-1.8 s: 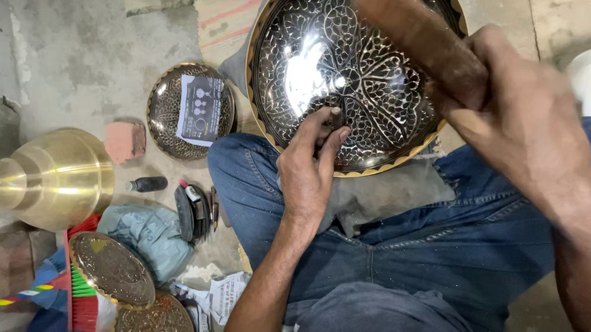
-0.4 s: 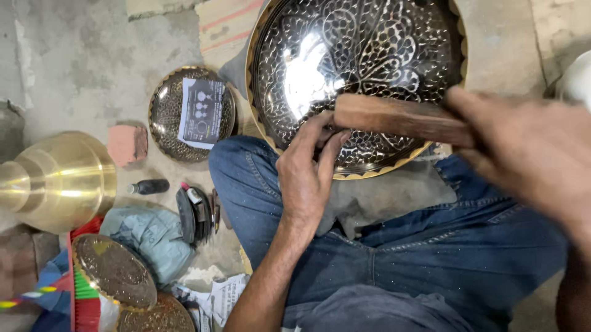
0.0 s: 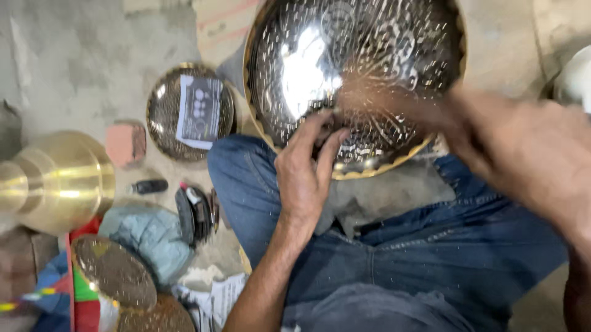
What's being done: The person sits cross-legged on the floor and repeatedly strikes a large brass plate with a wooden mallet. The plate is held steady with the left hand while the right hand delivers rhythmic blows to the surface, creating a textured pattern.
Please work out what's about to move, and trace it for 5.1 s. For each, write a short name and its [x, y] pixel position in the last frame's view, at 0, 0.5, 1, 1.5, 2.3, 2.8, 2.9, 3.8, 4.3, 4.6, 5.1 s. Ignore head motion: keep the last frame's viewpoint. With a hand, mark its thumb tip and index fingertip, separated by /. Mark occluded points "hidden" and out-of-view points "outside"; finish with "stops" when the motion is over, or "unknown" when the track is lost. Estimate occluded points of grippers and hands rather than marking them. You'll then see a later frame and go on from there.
wooden mallet stick: [411, 107] [415, 123] [410, 124] [416, 105] [413, 128] [408, 140] [445, 63] [433, 77] [407, 130] [417, 120] [405, 131]
left hand: [340, 136]/[329, 113] [343, 137]/[332, 112] [343, 135]/[332, 112] [343, 138]/[332, 114] [346, 139]/[334, 113] [341, 138]/[336, 111] [344, 140]/[334, 115] [348, 139]/[338, 116] [346, 140]/[337, 114] [346, 140]/[337, 114] [347, 142]/[341, 117]
right hand: [458, 149]/[469, 118] [465, 150]/[467, 118] [457, 143]/[456, 106] [452, 152]/[467, 126] [462, 158]/[465, 124] [464, 158]/[458, 126] [441, 141]/[454, 99] [456, 150]/[463, 126] [451, 170]/[458, 128] [451, 168]/[460, 131] [449, 178]/[464, 148]

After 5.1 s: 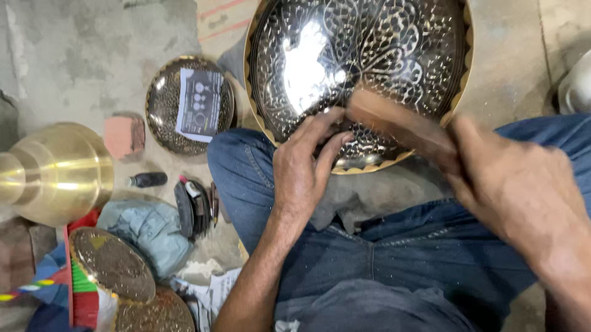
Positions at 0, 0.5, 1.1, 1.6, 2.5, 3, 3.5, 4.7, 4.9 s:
wooden mallet stick: [406, 126] [466, 78] [417, 119] [438, 83] [428, 112] [447, 48] [437, 69] [432, 119] [433, 120]
small metal chisel: [344, 122] [335, 114] [353, 123] [356, 119] [355, 126] [357, 120] [358, 120] [360, 124] [359, 125]
left hand: [348, 137]/[343, 112] [344, 130]/[333, 108] [361, 134]/[352, 114] [363, 135]/[354, 112] [362, 136]/[355, 113] [361, 135]/[356, 112] [362, 135]/[354, 114] [363, 134]/[354, 109] [365, 135]/[356, 110]
right hand: [450, 175]/[466, 144] [435, 128]/[452, 101] [460, 159]/[464, 110] [468, 115]/[484, 89] [479, 132]/[473, 100] [478, 100]/[489, 66] [482, 138]/[483, 106] [491, 143]/[491, 114] [481, 144]/[482, 109]

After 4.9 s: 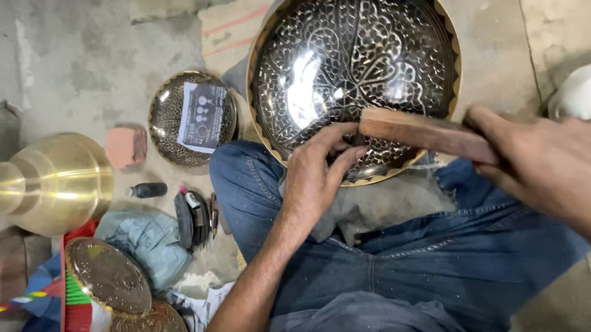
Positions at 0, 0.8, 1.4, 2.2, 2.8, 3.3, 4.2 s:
large engraved brass plate: [354, 82] [352, 81] [343, 83] stops
wooden mallet stick: [429, 135] [464, 117] [427, 118] [536, 82] [442, 133] [473, 109] [471, 122]
small metal chisel: [358, 139] [373, 126] [385, 126] [381, 129] [378, 131] [385, 130] [387, 132]
left hand: [364, 149]/[355, 125] [378, 140]/[374, 116] [388, 145]/[385, 117] [382, 148]/[380, 120] [384, 147]/[384, 119] [382, 148]/[383, 123] [384, 147]/[387, 123]
right hand: [476, 159]/[476, 125] [456, 166]/[483, 139] [426, 162]/[452, 136] [482, 136]/[511, 129] [473, 161]/[491, 138] [466, 163]/[481, 143] [466, 175]/[485, 153]

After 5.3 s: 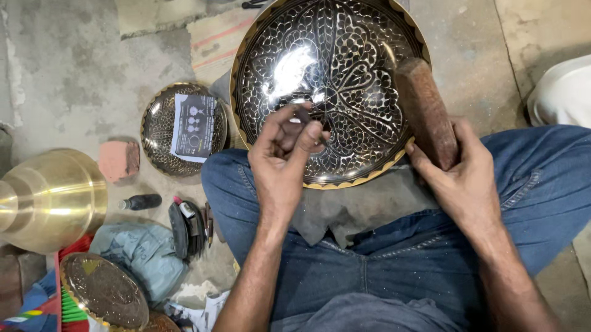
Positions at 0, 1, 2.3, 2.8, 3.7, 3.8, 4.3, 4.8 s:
large engraved brass plate: [331, 89] [323, 89] stops
wooden mallet stick: [427, 113] [448, 99] [503, 84] [451, 114] [458, 121] [505, 97] [458, 127] [508, 105]
small metal chisel: [307, 121] [397, 101] [400, 104] [396, 107] [398, 109] [406, 106] [401, 112] [411, 111]
left hand: [315, 130]/[307, 108] [400, 122]/[395, 93] [398, 126]/[398, 94] [396, 126]/[396, 96] [395, 128]/[404, 96] [397, 127]/[404, 96] [396, 129]/[405, 98] [398, 129]/[410, 97]
right hand: [411, 150]/[431, 129] [458, 147]/[474, 98] [491, 135]/[511, 113] [484, 144]/[510, 125] [491, 154]/[515, 128] [484, 156]/[508, 127] [488, 164]/[516, 138] [488, 162]/[517, 133]

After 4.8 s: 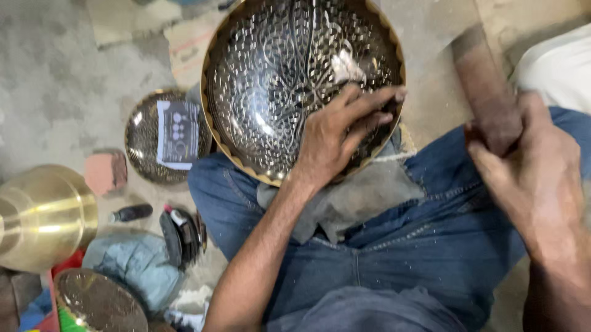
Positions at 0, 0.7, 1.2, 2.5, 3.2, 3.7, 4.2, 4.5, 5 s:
large engraved brass plate: [303, 89] [309, 89] [316, 86] [288, 87] [288, 87] [294, 85] [289, 86] stops
wooden mallet stick: [487, 90] [442, 117] [399, 123] [386, 42] [389, 50] [415, 56] [430, 80] [441, 81] [451, 71]
small metal chisel: [393, 102] [319, 120] [318, 139] [315, 112] [363, 95] [374, 92] [371, 95] stops
left hand: [383, 121]/[391, 89] [327, 139]/[319, 114] [329, 151]/[318, 127] [323, 125]/[314, 106] [368, 119]/[364, 89] [376, 115]/[372, 85] [372, 117]/[372, 85] stops
right hand: [471, 147]/[497, 117] [436, 158]/[458, 139] [387, 154]/[415, 147] [377, 85]/[382, 58] [388, 91]/[390, 58] [415, 95]/[430, 51] [462, 114]/[462, 66] [462, 110]/[469, 70] [467, 114]/[475, 82]

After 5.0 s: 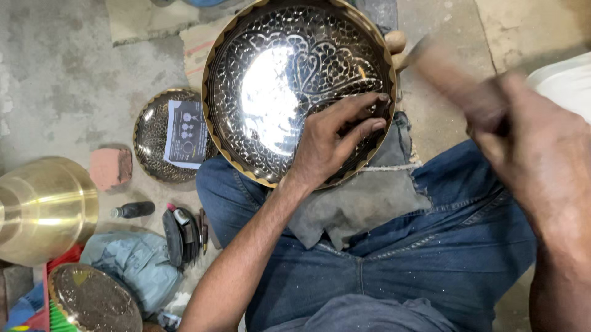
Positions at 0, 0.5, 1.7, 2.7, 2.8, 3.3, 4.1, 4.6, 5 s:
wooden mallet stick: [460, 88] [436, 100] [470, 64] [437, 107] [467, 86] [496, 65] [434, 112] [430, 116] [450, 91]
right hand: [474, 130]/[483, 100] [468, 118]/[481, 87] [464, 121]/[483, 102] [469, 124]/[476, 100] [469, 114]/[501, 97] [462, 119]/[483, 88] [465, 135]/[478, 110] [463, 139]/[473, 119] [477, 118]/[495, 99]

